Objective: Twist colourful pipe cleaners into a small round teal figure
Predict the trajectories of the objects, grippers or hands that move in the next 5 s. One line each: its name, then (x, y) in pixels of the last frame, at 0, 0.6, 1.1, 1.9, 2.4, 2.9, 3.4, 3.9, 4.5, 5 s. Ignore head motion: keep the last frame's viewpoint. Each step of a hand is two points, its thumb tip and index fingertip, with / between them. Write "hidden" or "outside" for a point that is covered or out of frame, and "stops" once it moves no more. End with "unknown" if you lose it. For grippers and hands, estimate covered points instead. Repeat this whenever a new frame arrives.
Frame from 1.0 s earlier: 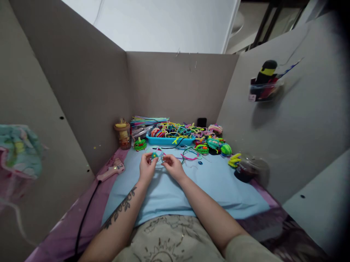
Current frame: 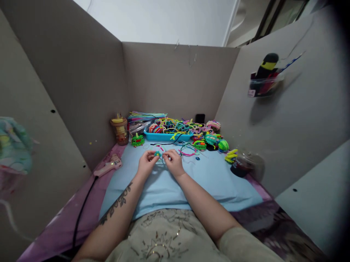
left hand: (160, 157)/(155, 153) (161, 158)/(157, 155) (161, 160)/(158, 156) (156, 155)/(153, 153) (158, 155)/(155, 153) (160, 158)/(158, 155) (159, 159)/(159, 157) (153, 154)/(150, 149) (161, 158)/(158, 150) (161, 158)/(159, 151)
right hand: (164, 155)/(162, 156) (163, 156)/(163, 155) (164, 157)/(162, 160) (161, 159)/(160, 159) (160, 158)/(160, 157) (163, 157)/(163, 159) (163, 156)/(163, 153) (165, 153)/(165, 155) (163, 154)/(163, 156) (169, 153)/(167, 149)

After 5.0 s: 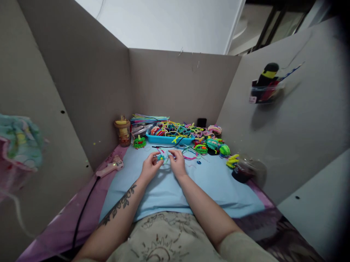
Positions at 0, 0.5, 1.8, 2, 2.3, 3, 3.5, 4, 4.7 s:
small round teal pipe cleaner figure: (161, 158) (162, 160) (161, 159) (161, 158) (157, 155) (153, 153) (156, 154) (156, 154) (152, 154)
left hand: (163, 161)/(161, 154) (164, 163)/(162, 155) (162, 161)/(160, 154) (163, 161)/(160, 154) (160, 158)/(156, 153) (157, 155)/(152, 151) (159, 155)/(154, 151) (159, 155)/(154, 152) (154, 155)/(150, 151)
right hand: (171, 155)/(169, 152) (174, 156)/(170, 154) (164, 162)/(165, 158) (166, 160)/(168, 155) (165, 159)/(165, 157) (163, 164)/(158, 155) (164, 164)/(159, 155) (164, 166)/(159, 155) (163, 167)/(155, 157)

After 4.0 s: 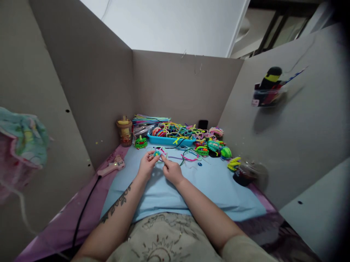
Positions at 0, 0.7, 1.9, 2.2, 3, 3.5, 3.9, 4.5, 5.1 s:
small round teal pipe cleaner figure: (157, 154) (153, 155) (164, 159) (164, 159) (167, 158) (162, 158) (159, 156) (161, 158) (158, 156)
left hand: (160, 156)/(156, 152) (155, 155)/(151, 152) (164, 161)/(163, 157) (163, 160)/(163, 157) (160, 158)/(158, 153) (164, 161)/(162, 153) (161, 158)/(158, 152) (162, 160)/(160, 153) (161, 158)/(157, 152)
right hand: (165, 166)/(160, 156) (165, 168)/(157, 158) (169, 159)/(168, 160) (169, 158)/(168, 159) (171, 155)/(169, 160) (167, 157)/(167, 159) (169, 157)/(167, 153) (166, 161)/(164, 161) (167, 163)/(163, 157)

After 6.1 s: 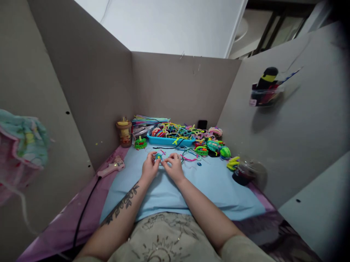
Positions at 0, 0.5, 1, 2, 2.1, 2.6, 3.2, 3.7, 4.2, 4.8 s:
small round teal pipe cleaner figure: (159, 157) (156, 156) (157, 156) (162, 161) (162, 162) (166, 159) (164, 158) stops
right hand: (163, 161)/(163, 163) (164, 162)/(164, 164) (165, 161)/(165, 158) (166, 158)/(167, 163) (167, 158)/(167, 162) (169, 156)/(169, 160) (167, 157)/(168, 160) (167, 157)/(170, 155) (167, 157)/(173, 152) (166, 157)/(166, 157)

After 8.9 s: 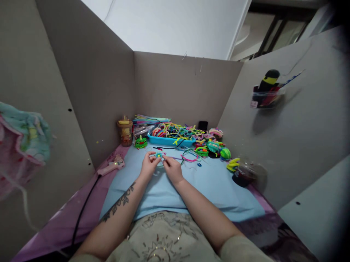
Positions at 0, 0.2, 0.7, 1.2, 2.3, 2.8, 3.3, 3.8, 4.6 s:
small round teal pipe cleaner figure: (159, 155) (160, 156) (163, 158) (163, 160) (161, 156) (166, 161) (166, 162) (162, 159) (162, 159)
left hand: (161, 158)/(156, 154) (162, 158)/(156, 154) (163, 161)/(159, 155) (163, 164)/(160, 157) (162, 159)/(158, 156) (166, 163)/(161, 161) (164, 163)/(161, 160) (162, 160)/(157, 156) (163, 161)/(158, 158)
right hand: (165, 161)/(161, 157) (165, 162)/(162, 157) (166, 159)/(166, 161) (166, 160)/(166, 164) (162, 164)/(158, 162) (172, 157)/(170, 159) (168, 157)/(168, 158) (167, 159)/(167, 157) (166, 160)/(164, 158)

